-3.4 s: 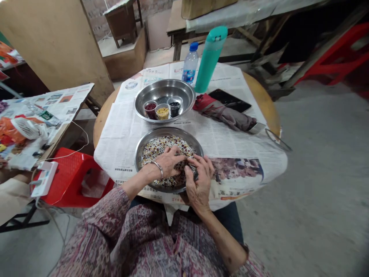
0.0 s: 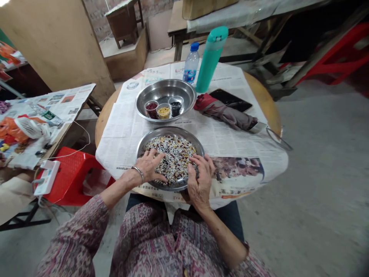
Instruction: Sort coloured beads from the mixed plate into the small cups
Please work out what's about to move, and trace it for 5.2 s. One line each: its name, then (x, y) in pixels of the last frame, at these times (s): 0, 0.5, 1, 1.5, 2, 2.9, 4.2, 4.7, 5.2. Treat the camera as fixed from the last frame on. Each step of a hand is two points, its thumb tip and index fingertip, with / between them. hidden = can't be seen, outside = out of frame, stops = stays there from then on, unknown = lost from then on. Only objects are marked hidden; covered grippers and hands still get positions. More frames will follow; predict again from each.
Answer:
left hand: (166, 178)/(165, 156) (175, 145)/(179, 144) (172, 171)/(175, 163) (165, 151)/(172, 152) (155, 173)/(158, 161) (178, 160)/(182, 160) (153, 161)/(155, 160) (148, 155)/(153, 159) (148, 153)/(152, 155)
right hand: (191, 167)/(188, 161) (191, 167)/(188, 161) (191, 166)/(188, 160) (191, 166)/(188, 160) (190, 166)/(188, 160) (190, 165)/(187, 158) (162, 177)/(156, 176) (161, 165)/(154, 163) (146, 169)/(143, 157)

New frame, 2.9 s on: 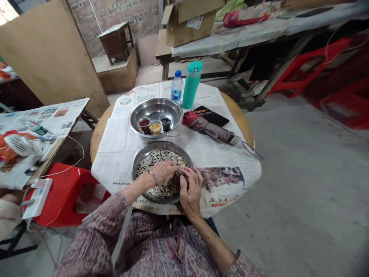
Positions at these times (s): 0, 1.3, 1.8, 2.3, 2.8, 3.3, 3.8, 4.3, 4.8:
left hand: (173, 174)/(176, 173) (149, 176)/(151, 175) (145, 169)/(149, 173) (145, 169)/(148, 170) (140, 158)/(139, 152) (142, 154)/(143, 153) stops
right hand: (184, 179)/(180, 172) (159, 191)/(153, 191) (157, 179)/(151, 177) (143, 183)/(139, 172) (165, 170)/(165, 162) (144, 183)/(140, 177) (143, 163)/(145, 159) (165, 181)/(161, 181) (148, 178)/(146, 174)

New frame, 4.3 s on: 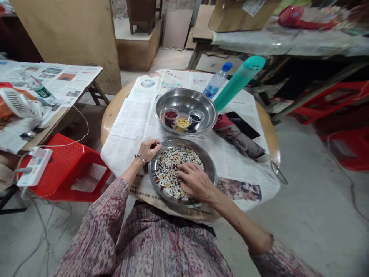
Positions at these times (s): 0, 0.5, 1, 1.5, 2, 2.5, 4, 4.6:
right hand: (182, 180)/(178, 179) (163, 173)/(162, 168) (184, 195)/(180, 198) (184, 167)/(183, 160) (175, 194)/(168, 195) (185, 162)/(187, 153) (180, 188)/(170, 180) (167, 166)/(165, 166)

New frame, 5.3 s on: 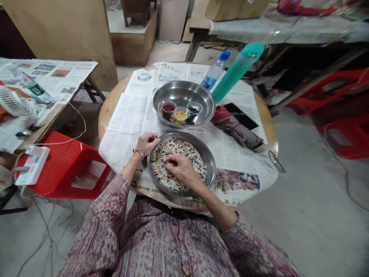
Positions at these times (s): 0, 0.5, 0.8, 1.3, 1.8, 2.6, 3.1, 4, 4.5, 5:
right hand: (167, 165)/(162, 164) (181, 164)/(175, 162) (162, 161)/(163, 152) (182, 158)/(171, 155) (177, 155)/(176, 154) (183, 154)/(178, 149) (162, 181)/(157, 181) (190, 153)/(186, 148) (158, 173)/(153, 172) (184, 184)/(180, 190)

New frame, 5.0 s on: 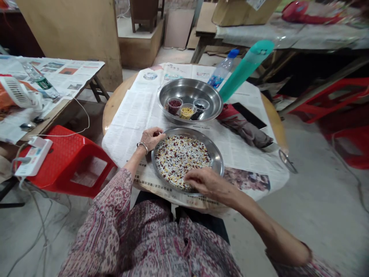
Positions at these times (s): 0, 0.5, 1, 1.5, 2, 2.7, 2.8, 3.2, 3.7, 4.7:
small red bead: hidden hidden (181, 154) (180, 101) (174, 104) hidden hidden hidden hidden hidden
right hand: (190, 180)/(185, 185) (182, 149)/(178, 146) (184, 154)/(183, 156) (182, 100)/(179, 102) (172, 103)/(174, 104) (178, 128)/(175, 128) (176, 153)/(173, 154) (186, 151)/(181, 150) (166, 173)/(163, 173) (169, 167)/(169, 169)

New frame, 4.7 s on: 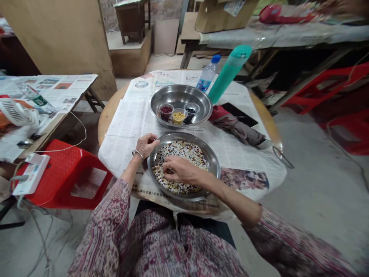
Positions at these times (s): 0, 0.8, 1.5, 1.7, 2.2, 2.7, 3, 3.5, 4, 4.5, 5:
right hand: (166, 174)/(166, 176) (172, 185)/(170, 191) (175, 158)/(173, 153) (175, 171)/(169, 172) (179, 179)/(171, 180) (170, 163)/(165, 163) (169, 180)/(161, 181) (184, 154)/(181, 149) (185, 184)/(180, 187) (176, 158)/(174, 150) (193, 176)/(190, 179)

